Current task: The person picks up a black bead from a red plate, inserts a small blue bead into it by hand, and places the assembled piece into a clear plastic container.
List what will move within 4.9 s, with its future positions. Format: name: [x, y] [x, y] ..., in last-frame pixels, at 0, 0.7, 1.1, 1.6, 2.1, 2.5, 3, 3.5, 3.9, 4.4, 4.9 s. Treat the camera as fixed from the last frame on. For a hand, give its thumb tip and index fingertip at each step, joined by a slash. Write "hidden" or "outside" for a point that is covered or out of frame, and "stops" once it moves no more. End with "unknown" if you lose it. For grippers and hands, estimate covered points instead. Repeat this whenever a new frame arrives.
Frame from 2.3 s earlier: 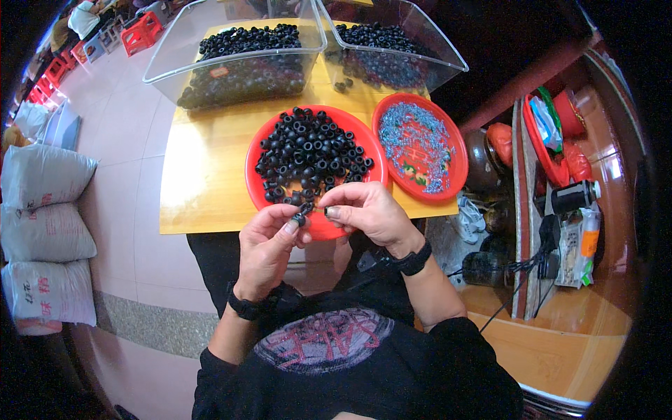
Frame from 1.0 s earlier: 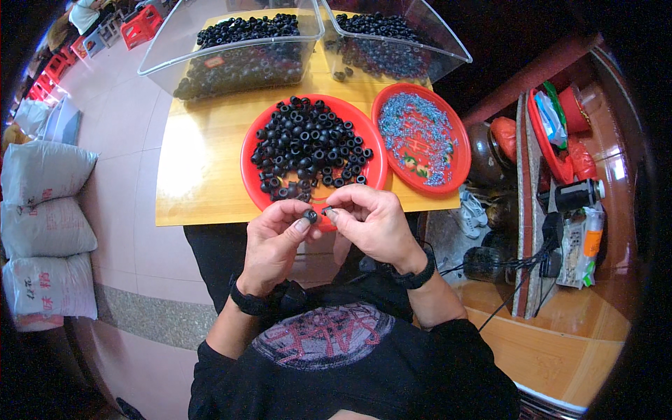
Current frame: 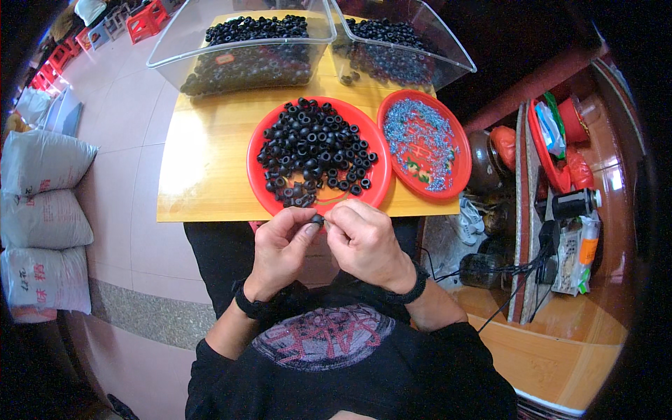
black bead: [317, 219] [317, 224] [316, 225] [313, 223] [330, 232] [329, 225] [327, 216] hidden hidden hidden hidden
left hand: [314, 225]/[315, 213] [314, 231]/[315, 218] [314, 230]/[316, 219] [313, 229]/[313, 220] [321, 238]/[325, 226] [333, 235]/[337, 206] [326, 222]/[324, 196] [296, 215]/[295, 202] [292, 199]/[291, 187] [290, 196]/[288, 184] [296, 205]/[293, 193]
right hand: [336, 223]/[332, 218] [334, 226]/[333, 224] [328, 222]/[325, 221] [326, 220]/[324, 219] [338, 234]/[315, 222] [337, 238]/[319, 228] [331, 222]/[317, 215] [429, 77]/[417, 69] [434, 170]/[428, 162] [438, 180]/[437, 177] [409, 168]/[402, 157]

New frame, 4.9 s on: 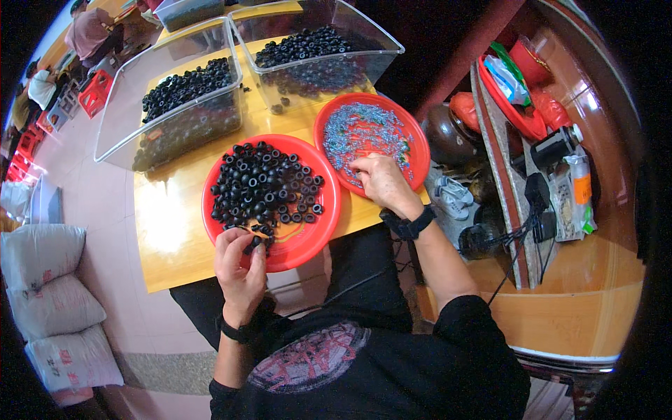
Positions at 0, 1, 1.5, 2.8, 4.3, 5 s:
black bead: [255, 241] [273, 258] [242, 252] [266, 256] [274, 259] [276, 275]
left hand: [259, 249]/[251, 239] [272, 264]/[270, 247] [238, 258]/[238, 244] [261, 262]/[260, 248] [272, 266]/[269, 251] [278, 281]/[273, 270]
right hand: [364, 174]/[354, 166] [283, 252]/[280, 249] [295, 236]/[289, 218] [279, 254]/[268, 248] [288, 256]/[283, 251] [286, 273]/[284, 271]

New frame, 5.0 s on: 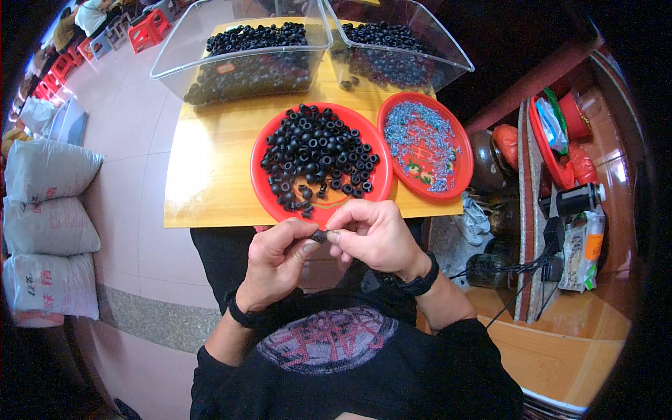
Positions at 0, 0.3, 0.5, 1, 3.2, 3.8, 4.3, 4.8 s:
left hand: [317, 243]/[316, 231] [315, 242]/[316, 232] [313, 240]/[316, 227] [325, 241]/[325, 230] [327, 223]/[326, 212] [323, 216]/[323, 210] [305, 218]/[308, 211] [286, 196]/[287, 187]
right hand: [331, 236]/[329, 234] [333, 235]/[328, 233] [336, 225]/[329, 225] [339, 234]/[330, 226] [416, 88]/[404, 81] [384, 194]/[378, 201] [375, 190]/[367, 194] [376, 193]/[368, 199]

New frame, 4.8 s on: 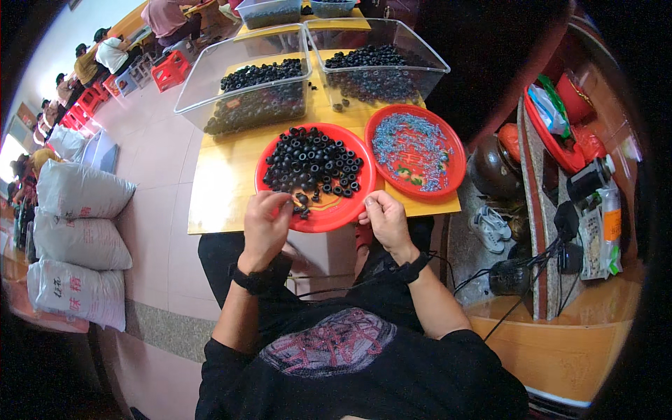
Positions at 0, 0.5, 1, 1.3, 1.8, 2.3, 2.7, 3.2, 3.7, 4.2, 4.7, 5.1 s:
black bead: hidden hidden [290, 213] [289, 213] [299, 215] [304, 218] [304, 217] [312, 236] [292, 218] [294, 216] [305, 217] [305, 218]
left hand: [287, 204]/[287, 196] [302, 204]/[304, 194] [283, 215]/[287, 203] [283, 216]/[286, 204] [293, 220]/[297, 205] [300, 225]/[304, 213] [299, 221]/[301, 210] [307, 238]/[308, 229] [284, 221]/[291, 207] [288, 220]/[293, 210] [301, 222]/[304, 210] [300, 223]/[305, 210]
right hand: [369, 199]/[363, 205] [368, 201]/[363, 206] [339, 209]/[337, 208] [337, 210]/[335, 207] [325, 214]/[324, 213] [312, 221]/[311, 215] [316, 225]/[312, 216] [319, 242]/[321, 234] [326, 206]/[322, 204] [327, 210]/[322, 205] [322, 216]/[317, 213] [317, 222]/[314, 218]

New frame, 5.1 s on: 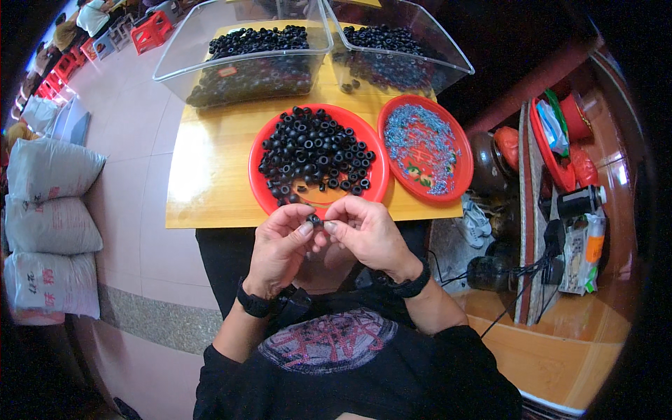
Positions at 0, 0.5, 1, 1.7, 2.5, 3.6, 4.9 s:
black bead: [313, 219] [316, 220] [318, 224] [318, 230] [327, 233] hidden hidden
left hand: [307, 225]/[312, 209] [309, 225]/[314, 210] [318, 230]/[320, 217] [315, 236]/[317, 225] [322, 238]/[325, 226] [304, 223]/[306, 208] [268, 207]/[264, 195]
right hand: [327, 225]/[323, 221] [330, 221]/[327, 217] [337, 223]/[335, 219] [333, 232]/[328, 226] [332, 236]/[318, 221] [351, 188]/[337, 177] [413, 169]/[410, 168]

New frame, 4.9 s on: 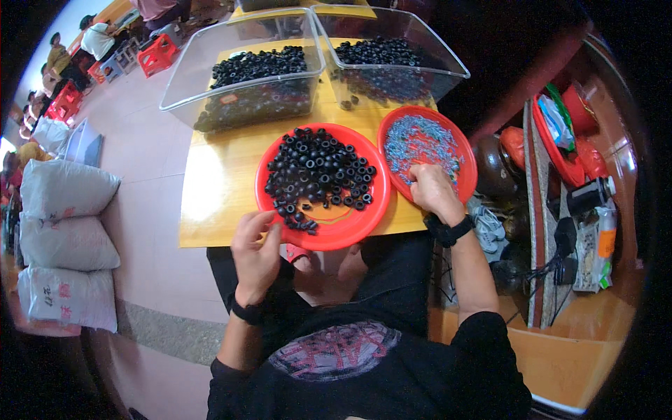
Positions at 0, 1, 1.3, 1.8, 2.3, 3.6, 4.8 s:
left hand: [278, 226]/[274, 215] [304, 207]/[302, 199] [312, 213]/[309, 202] [333, 230]/[331, 221] [359, 248]/[363, 232] [407, 229]/[409, 221] [406, 234]/[411, 217]
right hand: [420, 182]/[416, 181] [428, 179]/[428, 175] [432, 174]/[431, 170] [430, 175]/[431, 173] [428, 174]/[430, 174] [413, 221]/[413, 217] [414, 221]/[409, 221]

